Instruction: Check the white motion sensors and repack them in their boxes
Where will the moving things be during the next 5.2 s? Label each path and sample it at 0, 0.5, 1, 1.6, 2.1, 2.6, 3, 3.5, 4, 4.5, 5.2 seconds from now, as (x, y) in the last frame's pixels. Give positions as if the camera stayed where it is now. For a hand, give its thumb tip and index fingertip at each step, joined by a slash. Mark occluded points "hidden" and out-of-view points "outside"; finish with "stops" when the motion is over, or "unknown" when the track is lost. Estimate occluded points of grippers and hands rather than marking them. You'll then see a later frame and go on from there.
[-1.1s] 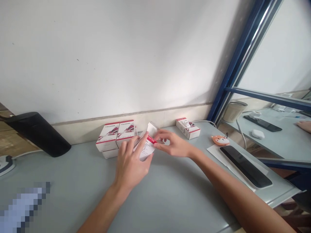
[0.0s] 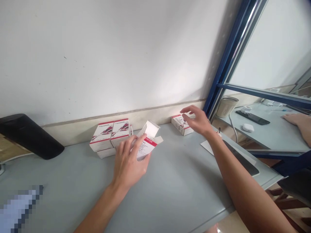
open red and white sensor box: (145, 145) (145, 146) (143, 146) (150, 144) (153, 149) (150, 142) stops
white motion sensor: hidden hidden hidden (160, 131) (172, 124) (158, 139) (157, 143) (158, 152) (156, 155) (155, 155) (153, 151)
clear plastic bag: hidden hidden hidden (161, 131) (174, 123) (160, 135) (161, 136) (172, 124) (167, 124) (165, 130) hidden
left hand: (146, 150)/(145, 136) (145, 150)/(148, 139) (146, 150)/(147, 138) (151, 150)/(149, 136) (150, 155)/(153, 147) (149, 143)/(154, 142) (148, 143)/(156, 142) (154, 153)/(157, 146) (150, 148)/(157, 146) (150, 150)/(158, 147) (147, 148)/(154, 144)
right hand: (183, 116)/(180, 115) (155, 140)/(153, 143) (158, 140)/(156, 143) (171, 131)/(165, 132) (186, 110)/(183, 113) (170, 117)/(169, 121) (175, 117)/(172, 121) (188, 112)/(185, 113) (183, 112)/(182, 116) (168, 126)/(168, 118) (163, 123)/(158, 128)

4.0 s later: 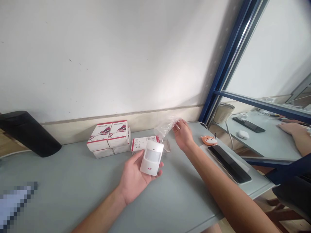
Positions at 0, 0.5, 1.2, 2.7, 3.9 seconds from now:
left hand: (146, 150)/(153, 149) (146, 152)/(154, 150) (143, 151)/(150, 147) (148, 150)/(158, 150) (150, 152)/(160, 153)
right hand: (180, 117)/(179, 121) (165, 129)/(166, 122) (160, 127)/(155, 131) (166, 120)/(163, 131) (173, 120)/(172, 130)

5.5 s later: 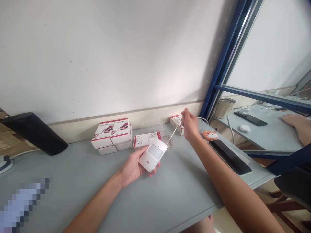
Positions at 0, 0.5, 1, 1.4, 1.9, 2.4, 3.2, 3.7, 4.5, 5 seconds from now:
white motion sensor: (153, 155) (157, 155) (157, 155) (156, 156) (155, 156) (153, 156) (148, 153) (147, 149) stops
clear plastic bag: (155, 128) (155, 128) (155, 128) (155, 128) (155, 128) (155, 128) hidden hidden (163, 127) (158, 128)
left hand: (149, 146)/(159, 153) (153, 145)/(164, 155) (151, 151)/(161, 154) (151, 151)/(161, 151) (151, 150)/(160, 151) (149, 149)/(158, 150) (142, 148)/(152, 148) (142, 146)/(152, 146) (140, 146)/(151, 145) (142, 144)/(152, 140)
right hand: (185, 106)/(181, 116) (207, 99)/(201, 110) (203, 102)/(198, 110) (204, 102)/(199, 111) (200, 103)/(196, 111) (192, 105)/(190, 114) (157, 128)/(164, 135) (161, 128)/(165, 120) (173, 118)/(171, 115) (169, 119)/(167, 115)

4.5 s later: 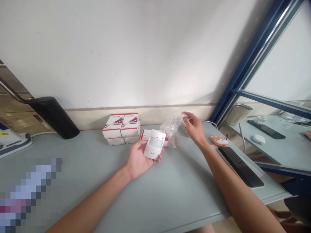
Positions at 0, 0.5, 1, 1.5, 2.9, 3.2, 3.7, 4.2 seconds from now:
white motion sensor: (155, 144) (156, 144) (159, 146) (156, 144) (162, 139) (161, 141) (160, 142) (147, 135)
clear plastic bag: (172, 126) (167, 126) (164, 126) (161, 127) (162, 136) (162, 139) (160, 142) (147, 135)
left hand: (149, 141)/(159, 142) (150, 139)/(160, 137) (154, 139)/(159, 133) (152, 137)/(158, 136) (163, 149)/(161, 144) (162, 151)/(160, 145) (163, 153)/(160, 145) (143, 128)/(147, 128)

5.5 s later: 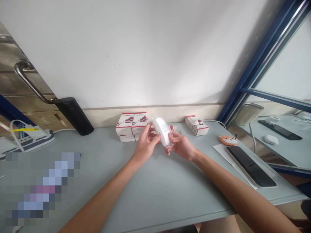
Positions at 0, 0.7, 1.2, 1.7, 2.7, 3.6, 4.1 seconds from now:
white motion sensor: (162, 131) (162, 132) (161, 133) (161, 132) (168, 127) (161, 138) (163, 128)
clear plastic bag: (162, 131) (162, 132) (161, 133) (161, 133) (167, 127) (161, 138) (163, 129)
left hand: (162, 134)/(160, 123) (161, 133)/(161, 125) (160, 135)/(160, 125) (159, 133)/(159, 124) (166, 137)/(149, 116) (161, 130)/(157, 136) (159, 135)/(157, 121)
right hand: (166, 133)/(160, 135) (165, 135)/(159, 134) (164, 135)/(159, 136) (163, 136)/(159, 133) (179, 121)/(179, 124) (171, 129)/(174, 134) (174, 125)/(177, 131)

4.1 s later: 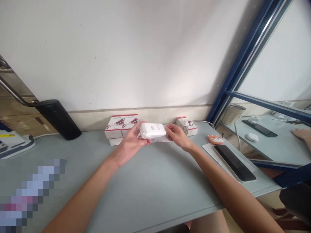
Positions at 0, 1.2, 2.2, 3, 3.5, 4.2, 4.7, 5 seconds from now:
white motion sensor: (153, 131) (153, 159) (149, 130) (149, 127) (144, 131) (152, 141) (165, 128) (174, 126)
clear plastic bag: (153, 131) (153, 159) (149, 130) (149, 127) (144, 131) (152, 141) (165, 128) (174, 126)
left hand: (148, 137)/(147, 124) (153, 143)/(147, 153) (148, 131)/(151, 127) (150, 133)/(147, 130) (146, 130)/(140, 132) (156, 137)/(146, 130) (157, 137)/(155, 128) (160, 141)/(163, 127)
right hand: (164, 127)/(167, 133) (142, 158)/(142, 141) (157, 131)/(158, 125) (161, 128)/(163, 129) (159, 131)/(160, 135) (147, 152)/(147, 135) (161, 136)/(165, 117) (170, 132)/(175, 117)

